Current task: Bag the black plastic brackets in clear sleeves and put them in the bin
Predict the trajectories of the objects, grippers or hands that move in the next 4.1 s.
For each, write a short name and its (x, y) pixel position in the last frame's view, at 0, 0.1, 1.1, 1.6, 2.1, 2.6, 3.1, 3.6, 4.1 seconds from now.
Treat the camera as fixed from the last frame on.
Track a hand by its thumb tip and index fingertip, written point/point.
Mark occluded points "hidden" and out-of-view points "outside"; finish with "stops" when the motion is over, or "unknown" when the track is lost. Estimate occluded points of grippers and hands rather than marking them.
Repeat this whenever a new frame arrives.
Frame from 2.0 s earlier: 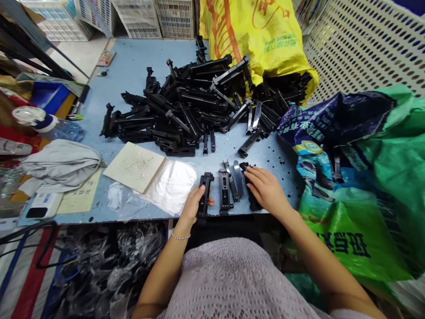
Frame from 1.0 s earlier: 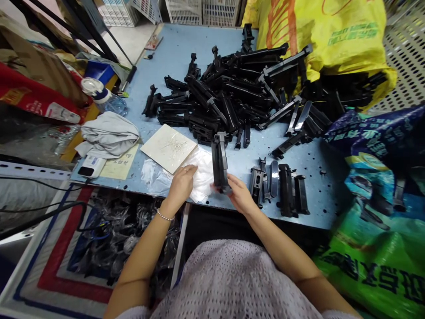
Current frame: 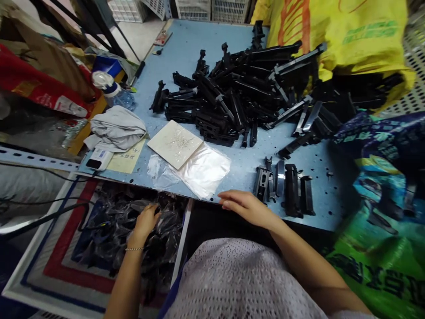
black plastic bracket: (262, 184) (262, 184) (224, 186) (216, 177) (163, 202) hidden hidden hidden hidden
black plastic bracket: (276, 180) (276, 180) (276, 180) (276, 180) (276, 180) (248, 175) (227, 180) (220, 179) (215, 170)
clear plastic sleeve: (206, 171) (206, 171) (212, 170) (212, 173) (161, 202) hidden hidden hidden hidden
left hand: (161, 212)/(163, 209) (168, 205)/(169, 205) (202, 175)/(209, 161) (212, 199)/(228, 186) (172, 229)/(184, 214) (214, 182)/(215, 181) (201, 171)/(208, 167) (198, 179)/(202, 159) (208, 187)/(214, 166)
right hand: (228, 201)/(220, 197) (246, 191)/(243, 191) (236, 193)/(227, 189) (226, 196)/(228, 176) (254, 195)/(238, 184) (262, 177)/(258, 168) (234, 192)/(233, 185) (233, 178)/(225, 189) (220, 178)/(223, 178)

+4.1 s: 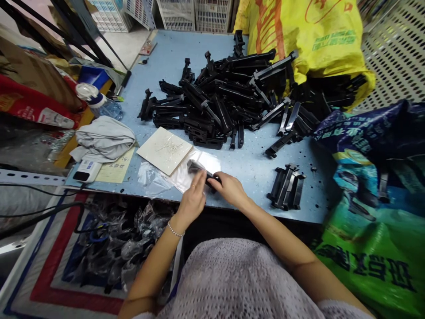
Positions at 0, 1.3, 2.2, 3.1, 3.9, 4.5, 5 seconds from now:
black plastic bracket: (280, 186) (280, 186) (219, 182) (203, 186) hidden hidden hidden
black plastic bracket: (295, 190) (295, 190) (295, 190) (295, 190) (282, 185) (216, 164) (213, 167)
left hand: (198, 191)/(202, 170) (169, 247)/(170, 239) (194, 172)/(194, 173) (210, 217)/(221, 201) (206, 187)/(206, 185) (198, 176)/(195, 176) (190, 175)/(198, 170)
right hand: (209, 181)/(212, 180) (269, 193)/(264, 186) (231, 188)/(226, 187) (215, 204)/(209, 201) (284, 194)/(287, 194) (215, 171)/(213, 172) (212, 176)/(210, 176)

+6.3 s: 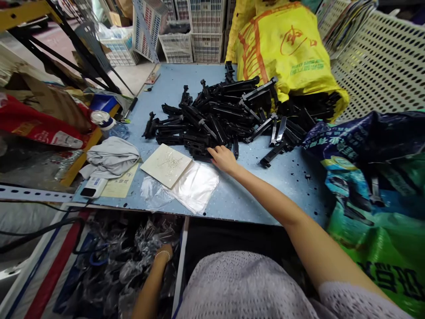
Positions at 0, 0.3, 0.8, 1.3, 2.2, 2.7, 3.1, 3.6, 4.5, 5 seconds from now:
black plastic bracket: (203, 151) (222, 171) (255, 175) (248, 181) (275, 182) stops
black plastic bracket: (272, 155) (272, 155) (272, 155) (272, 155) (274, 157) (249, 177) (239, 172) (277, 186) stops
black plastic bracket: hidden hidden hidden hidden hidden (246, 146) (246, 146) (243, 153) (232, 166) (243, 190)
right hand: (214, 157)/(210, 149) (231, 175)/(228, 180) (249, 166)/(250, 177) (238, 207)/(240, 211) (263, 172)/(258, 164) (250, 165)/(248, 171) (237, 184)/(239, 195) (248, 159)/(248, 166) (234, 192)/(237, 195) (262, 129)/(261, 132)

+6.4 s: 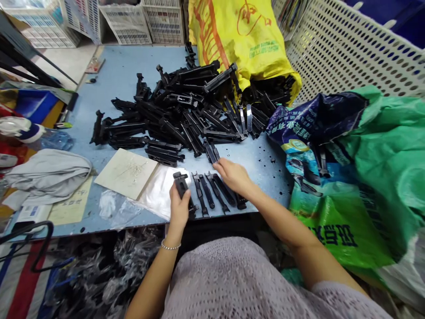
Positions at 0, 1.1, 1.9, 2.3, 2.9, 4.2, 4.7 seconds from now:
black plastic bracket: (184, 193) (207, 194) (207, 194) (207, 194) (207, 194) (182, 186) (164, 196)
black plastic bracket: (211, 152) (195, 187) (197, 210) (202, 175) (176, 184) hidden hidden
left hand: (191, 190)/(182, 180) (190, 173)/(200, 175) (200, 191)/(214, 198) (177, 194)/(178, 195) (155, 194)/(161, 184) (176, 193)/(177, 194) (152, 194)/(159, 181)
right hand: (211, 167)/(216, 171) (203, 177)/(208, 181) (235, 196)/(224, 187) (215, 187)/(211, 180) (182, 200)/(180, 201) (199, 190)/(196, 178) (181, 206)/(182, 194)

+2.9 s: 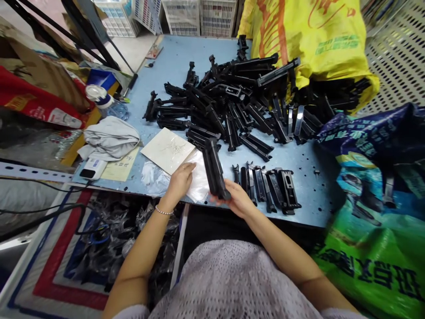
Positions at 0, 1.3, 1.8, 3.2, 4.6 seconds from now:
black plastic bracket: (256, 183) (256, 183) (256, 183) (256, 183) (207, 183)
black plastic bracket: (240, 177) (234, 168) (212, 174) hidden hidden
left hand: (190, 174)/(197, 167) (208, 179)/(208, 180) (187, 173)/(195, 164) (97, 250)/(86, 262) (197, 191)/(206, 174)
right hand: (219, 185)/(214, 186) (236, 180)/(234, 168) (216, 191)/(216, 181) (228, 195)/(221, 192) (215, 192)/(211, 175)

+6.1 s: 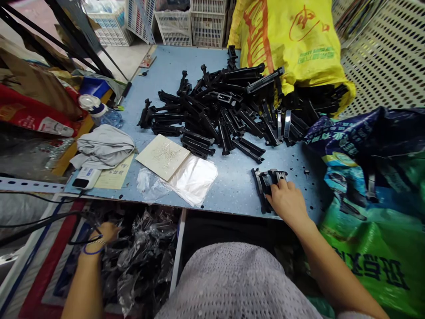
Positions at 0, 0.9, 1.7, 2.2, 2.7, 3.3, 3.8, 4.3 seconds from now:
black plastic bracket: (280, 179) (280, 179) (280, 179) (276, 188) (233, 164) (200, 192) (115, 229) hidden
black plastic bracket: (263, 190) (210, 173) hidden hidden hidden hidden hidden hidden
clear plastic sleeve: hidden hidden (195, 179) (195, 179) (199, 176) (196, 177) (133, 218) hidden
left hand: (140, 216)/(129, 229) (186, 177)/(193, 171) (127, 241)/(130, 238) (167, 205)/(166, 210) (198, 178)/(195, 178) (190, 186)/(197, 168) (163, 229)/(167, 216) unknown
right hand: (268, 194)/(274, 192) (211, 181)/(209, 178) (240, 196)/(232, 188) (286, 181)/(267, 171) (233, 174)/(226, 175) (212, 197)/(207, 186) (196, 216)/(189, 210) (216, 186)/(212, 183)

